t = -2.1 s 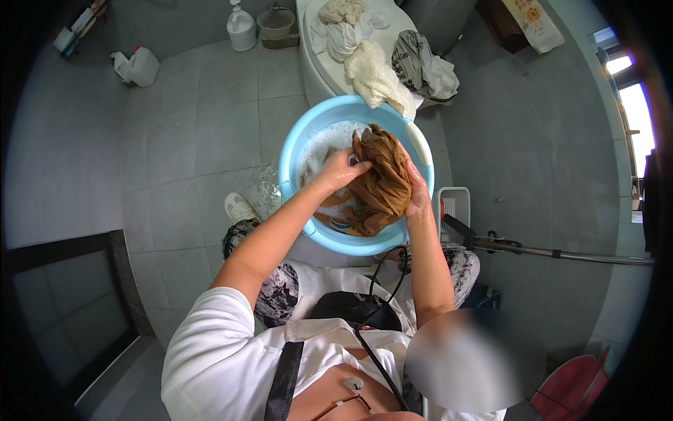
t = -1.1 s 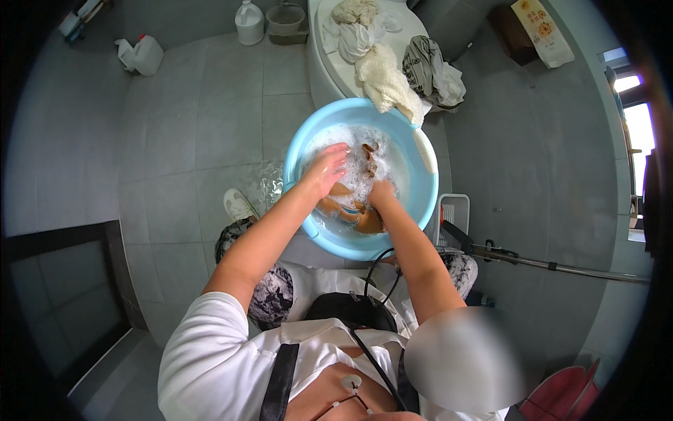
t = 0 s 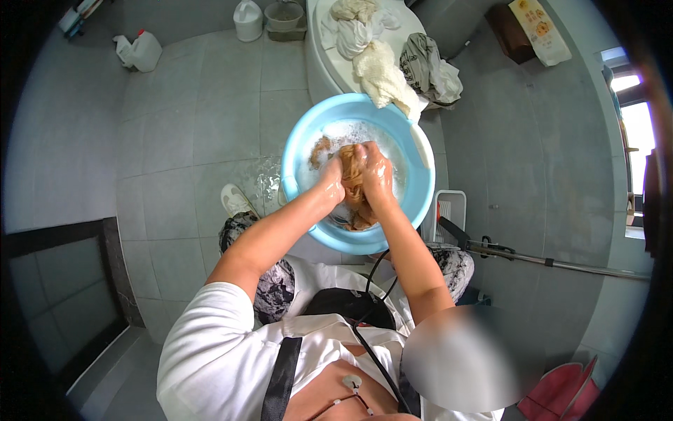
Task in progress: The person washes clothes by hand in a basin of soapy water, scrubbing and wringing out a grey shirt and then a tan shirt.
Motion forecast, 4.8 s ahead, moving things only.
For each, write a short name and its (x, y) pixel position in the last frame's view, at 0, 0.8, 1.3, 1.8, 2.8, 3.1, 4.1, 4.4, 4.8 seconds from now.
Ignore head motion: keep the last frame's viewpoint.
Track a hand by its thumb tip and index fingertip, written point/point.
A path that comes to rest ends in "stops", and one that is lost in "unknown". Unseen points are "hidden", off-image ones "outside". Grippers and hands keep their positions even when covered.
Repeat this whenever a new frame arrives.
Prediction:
tan shirt: (352, 179) (361, 165) (363, 175) (360, 177) (350, 175) (351, 154) (350, 161) (352, 173) (365, 173)
left hand: (343, 149)/(357, 152) (335, 143)/(341, 146) (345, 161)/(354, 168) (338, 140)/(342, 139) (344, 145)/(355, 149) (329, 138)/(329, 138) (339, 129)/(353, 134) (340, 140)/(353, 146) (355, 139)/(355, 140)
right hand: (359, 149)/(363, 150) (361, 177)/(381, 159) (379, 176)/(382, 173) (372, 171)/(377, 164) (354, 161)/(355, 154) (372, 152)/(374, 145) (368, 168)/(367, 156) (343, 167)/(350, 156) (385, 176)/(385, 174)

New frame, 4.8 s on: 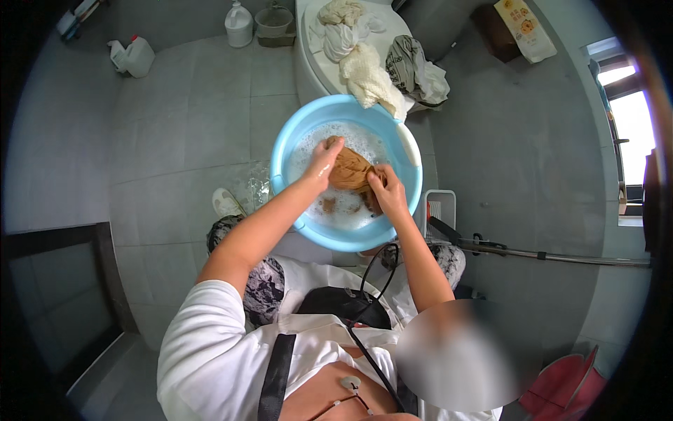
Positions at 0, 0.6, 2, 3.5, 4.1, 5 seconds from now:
tan shirt: (352, 172) (350, 167) (344, 163) (345, 186) (339, 168) (356, 142)
left hand: (342, 137)/(342, 140) (318, 144)/(334, 150) (315, 131)/(327, 132) (327, 165)/(323, 161) (307, 163)/(309, 152) (350, 169)/(349, 156)
right hand: (372, 173)/(373, 172) (355, 159)/(350, 149) (351, 143)/(352, 134) (334, 162)/(337, 155) (357, 162)/(355, 152) (387, 106)/(368, 101)

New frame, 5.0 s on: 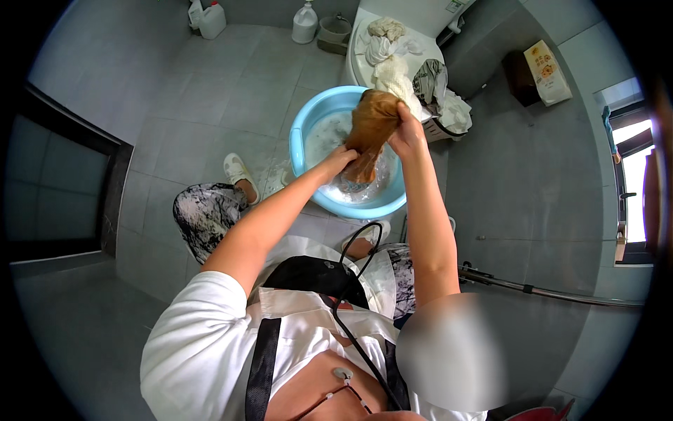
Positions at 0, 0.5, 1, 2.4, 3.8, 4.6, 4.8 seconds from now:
tan shirt: (371, 131) (346, 151) (353, 165) (350, 171) (374, 149) (371, 184) (377, 165)
left hand: (360, 153)/(363, 146) (330, 127)/(345, 138) (347, 147)/(358, 151) (338, 183)/(338, 183) (357, 176)/(361, 166) (352, 192)/(357, 185) (357, 190)/(364, 186)
right hand: (404, 104)/(390, 98) (366, 150)/(362, 149) (370, 132)/(357, 141) (360, 174)/(362, 172) (399, 118)/(395, 110) (378, 154)/(377, 151) (392, 139)/(387, 134)

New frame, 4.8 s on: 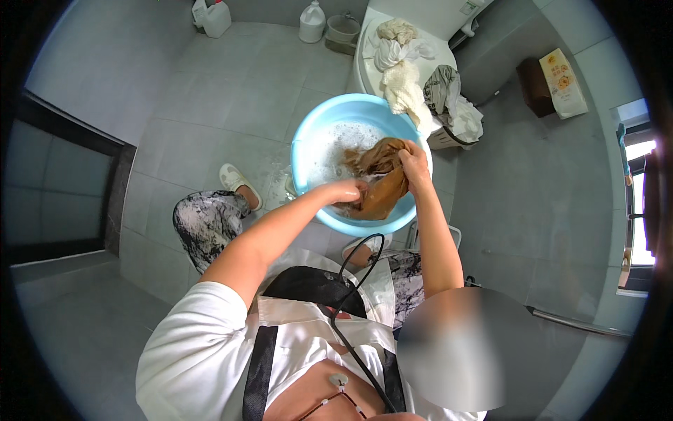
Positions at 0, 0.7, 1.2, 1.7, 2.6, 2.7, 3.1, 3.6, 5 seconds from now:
tan shirt: (383, 177) (381, 182) (361, 202) (358, 181) (363, 171) (363, 161) (360, 201) (371, 167) (358, 164)
left hand: (361, 201)/(368, 196) (365, 201)/(365, 198) (350, 154)/(351, 150) (341, 131)/(355, 137) (341, 133)/(346, 136) (334, 123)/(332, 125) (341, 156)/(347, 137) (340, 113)/(338, 111) (355, 125)/(374, 131)
right hand: (399, 151)/(394, 144) (392, 169)/(386, 154) (372, 169)/(380, 154) (364, 153)/(366, 134) (386, 142)/(391, 143) (387, 146)/(396, 141) (369, 172)/(372, 144) (396, 172)/(399, 142) (351, 185)/(353, 160)

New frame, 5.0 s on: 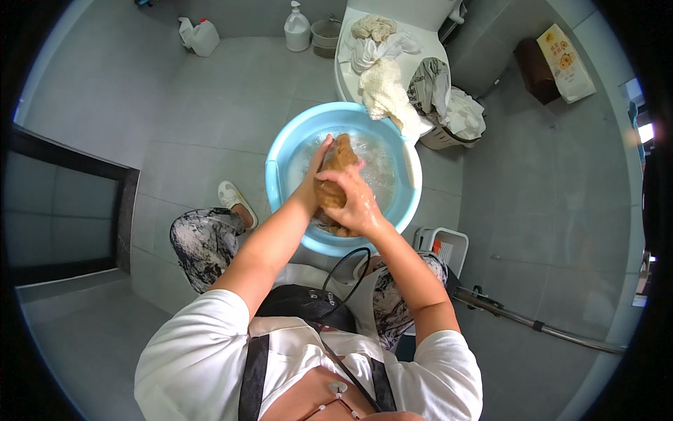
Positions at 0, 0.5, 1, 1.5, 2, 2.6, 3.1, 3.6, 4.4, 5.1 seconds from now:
tan shirt: (336, 177) (345, 180) (356, 187) (360, 195) (353, 166) (345, 184) (352, 160) (349, 184) (375, 186) (362, 190)
left hand: (334, 136)/(356, 139) (341, 149)/(354, 147) (337, 165)/(337, 144) (325, 146)/(325, 147) (333, 128)/(353, 131) (352, 135)/(360, 144) (313, 119)/(313, 122) (327, 177)/(335, 158) (336, 183)/(335, 175) (332, 211)/(328, 208)
right hand: (328, 201)/(325, 176) (357, 151)/(359, 152) (361, 170)/(370, 156) (354, 166)/(354, 154) (350, 171)/(363, 146) (345, 164)/(350, 158) (381, 152)/(389, 137) (358, 180)/(355, 158) (399, 158)/(384, 158) (370, 154)/(373, 151)

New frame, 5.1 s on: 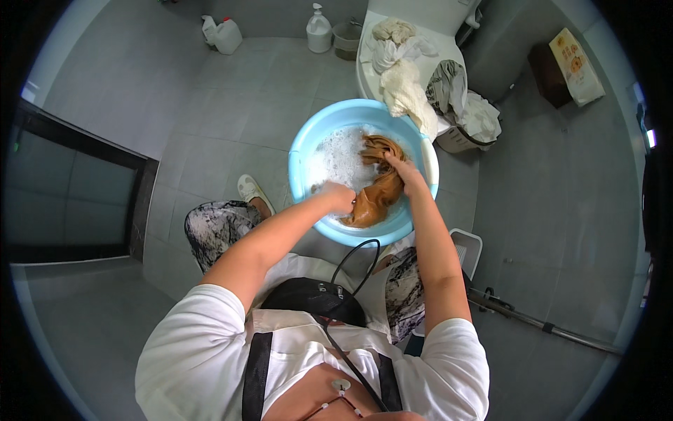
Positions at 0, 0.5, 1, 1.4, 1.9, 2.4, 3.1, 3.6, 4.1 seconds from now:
tan shirt: (380, 187) (371, 202) (364, 177) (366, 181) (370, 175) (377, 202) (373, 162) (373, 168) (382, 161)
left hand: (349, 207)/(345, 204) (356, 176)/(359, 169) (346, 130)/(367, 139) (361, 139)/(373, 144) (352, 147)/(343, 130) (350, 149)/(346, 145) (362, 113)/(374, 123) (374, 128)/(380, 137) (352, 126)/(351, 121)
right hand: (389, 152)/(391, 150) (380, 188)/(379, 176) (374, 188)/(364, 155) (369, 162)/(372, 152) (382, 167)/(383, 145) (387, 174)/(385, 161) (362, 176)/(375, 151) (382, 152)/(384, 149) (407, 158)/(411, 147)

